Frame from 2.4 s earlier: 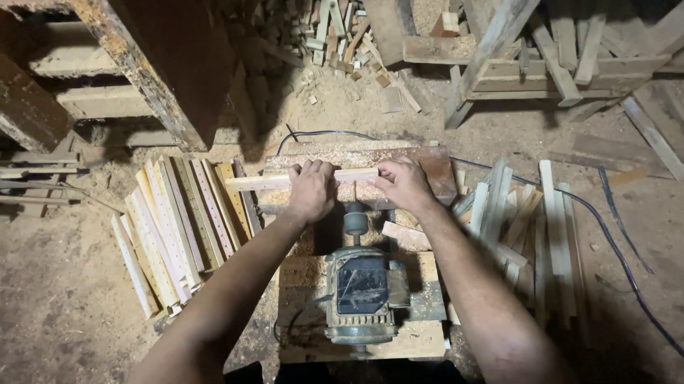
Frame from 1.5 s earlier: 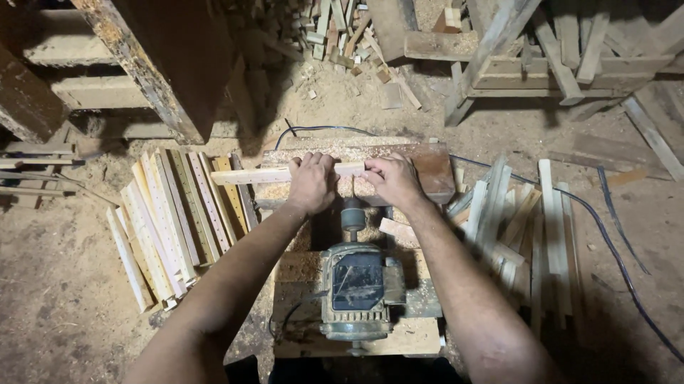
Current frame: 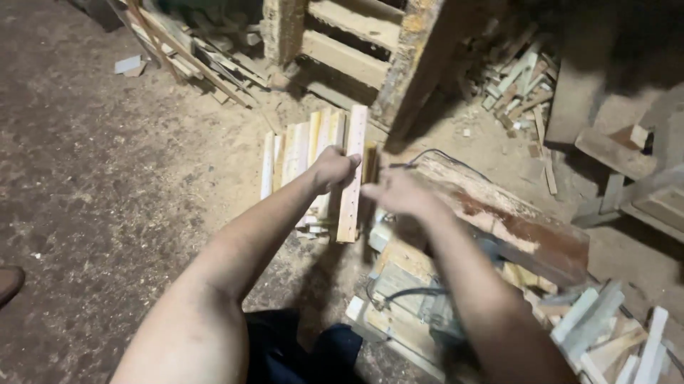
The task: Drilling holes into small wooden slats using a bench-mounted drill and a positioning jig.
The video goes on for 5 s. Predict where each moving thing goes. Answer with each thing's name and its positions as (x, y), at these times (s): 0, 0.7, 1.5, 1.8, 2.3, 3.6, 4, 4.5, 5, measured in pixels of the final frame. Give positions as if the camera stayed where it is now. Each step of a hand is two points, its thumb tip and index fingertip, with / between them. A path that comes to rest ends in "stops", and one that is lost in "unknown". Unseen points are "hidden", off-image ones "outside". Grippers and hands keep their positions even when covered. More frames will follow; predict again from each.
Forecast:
pinkish drilled wooden slat: (353, 173) (311, 154) (333, 167) stops
short flat wooden block: (491, 298) (491, 298) (491, 298) (491, 298) hidden (509, 294) (525, 299) (523, 298) (533, 298)
left hand: (358, 156)/(355, 166) (330, 164)/(321, 165) (573, 262)/(571, 237) (603, 337)/(604, 306) (587, 330)/(580, 300) (569, 296)/(572, 261) (550, 291)/(569, 250) (557, 290)/(580, 229) (533, 274)/(569, 220)
right hand: (357, 201)/(378, 209) (314, 193)/(319, 179) (563, 284)/(578, 269) (590, 357)/(587, 348) (541, 358)/(535, 351) (564, 323)/(559, 324) (580, 324)/(568, 327) (567, 328)/(554, 329) (576, 324)/(564, 328)

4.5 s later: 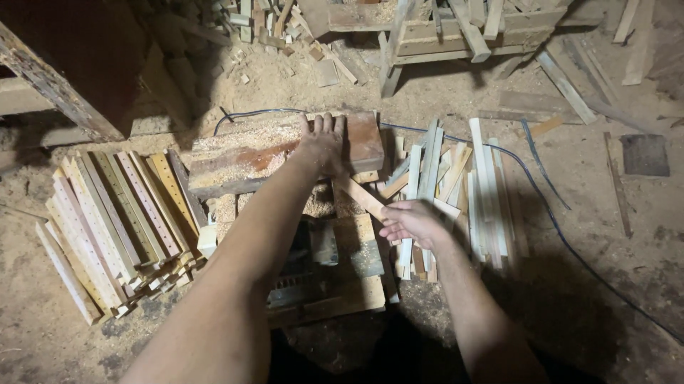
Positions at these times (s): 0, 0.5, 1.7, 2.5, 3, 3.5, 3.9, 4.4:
white wooden slat: (410, 197) (410, 197) (410, 197) (410, 197) (410, 197) (410, 197) (408, 204) (424, 134)
left hand: (355, 185)/(341, 117) (335, 183)/(334, 112) (327, 180)/(333, 116) (338, 167)/(331, 106) (335, 166)/(330, 130) (383, 187)/(378, 167) (388, 199)/(392, 184) (370, 184)/(362, 176)
right hand: (382, 208)/(384, 211) (376, 205)/(378, 211) (368, 209)/(371, 217) (349, 203)/(362, 195) (349, 206)/(355, 204) (410, 201)/(415, 202) (401, 232)/(410, 236) (390, 154)/(394, 164)

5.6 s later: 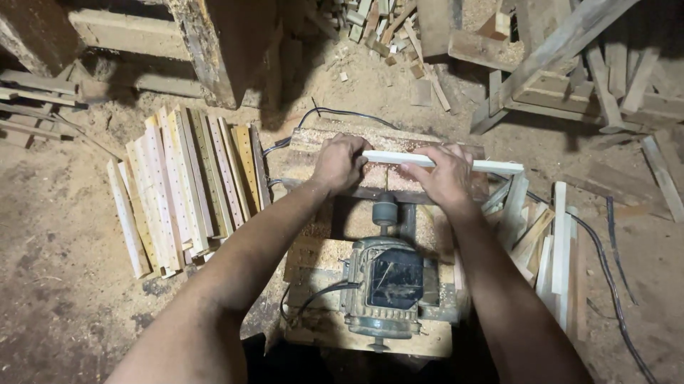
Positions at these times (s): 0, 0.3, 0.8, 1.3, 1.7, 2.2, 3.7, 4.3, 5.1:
white wooden slat: (442, 162) (454, 162) (462, 163) (464, 166) (460, 169) (449, 167) (443, 167) (425, 161) (422, 162)
left hand: (365, 160)/(367, 155) (374, 164)/(377, 157) (379, 166)/(380, 158) (378, 168)/(378, 161) (375, 168)/(377, 162) (372, 166)/(372, 154) (373, 168)/(369, 163) (360, 166)/(356, 158) (368, 167)/(364, 163)
right hand: (406, 169)/(415, 157) (410, 168)/(419, 160) (416, 167)/(424, 162) (417, 173)/(427, 166) (415, 175)/(425, 170) (418, 172)/(429, 164) (417, 172)/(431, 165) (423, 168)/(436, 161) (420, 174)/(434, 164)

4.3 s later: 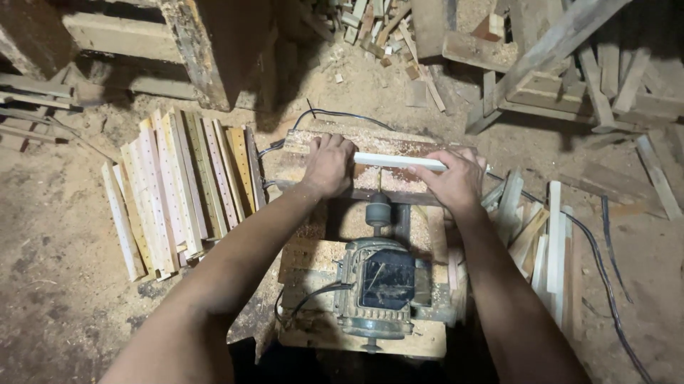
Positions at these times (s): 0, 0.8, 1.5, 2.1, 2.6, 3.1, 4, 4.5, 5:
white wooden slat: (409, 162) (407, 166) (396, 165) (383, 163) (381, 166) (368, 160) (356, 159) (353, 160) (341, 161)
right hand: (414, 169)/(427, 162) (411, 175)/(425, 165) (400, 173)/(413, 166) (413, 172)/(423, 164) (412, 176)/(423, 167) (399, 172)/(411, 164) (404, 171)/(412, 161) stops

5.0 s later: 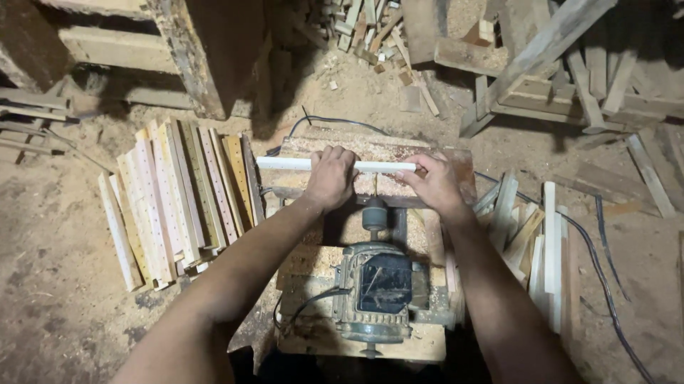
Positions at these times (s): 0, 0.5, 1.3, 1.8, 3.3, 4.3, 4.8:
white wooden slat: (337, 165) (328, 161) (322, 166) (311, 163) (339, 110) (436, 169) (440, 169)
left hand: (357, 175)/(352, 168) (348, 170)/(345, 163) (356, 175)/(353, 170) (356, 174)/(352, 166) (331, 101)/(323, 97) (358, 174)/(358, 163) (363, 173)/(363, 164)
right hand: (401, 176)/(407, 165) (403, 173)/(405, 161) (399, 178)/(400, 168) (388, 174)/(390, 164) (384, 143)/(383, 125) (396, 175)/(402, 160) (399, 175)/(407, 161)

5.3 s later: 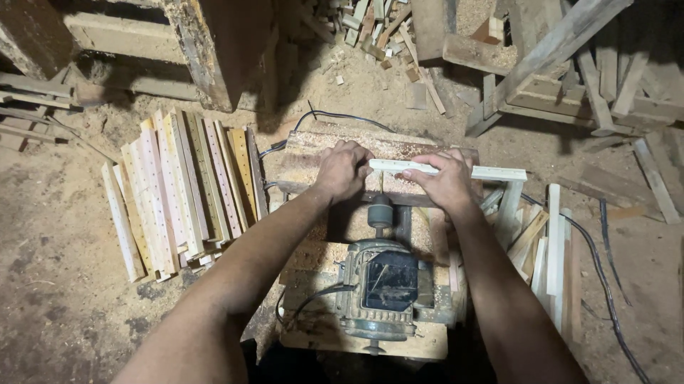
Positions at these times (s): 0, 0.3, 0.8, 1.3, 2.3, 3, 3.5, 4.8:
white wooden slat: (447, 170) (445, 168) (438, 167) (437, 171) (424, 167) (412, 166) (410, 166) (405, 167)
left hand: (370, 171)/(369, 164) (371, 169)/(374, 157) (370, 170)/(367, 162) (370, 172)/(366, 164) (361, 170)/(356, 163) stops
right hand: (408, 176)/(416, 163) (404, 171)/(412, 159) (396, 173)/(403, 161) (395, 176)/(402, 163) (410, 175)/(422, 161) stops

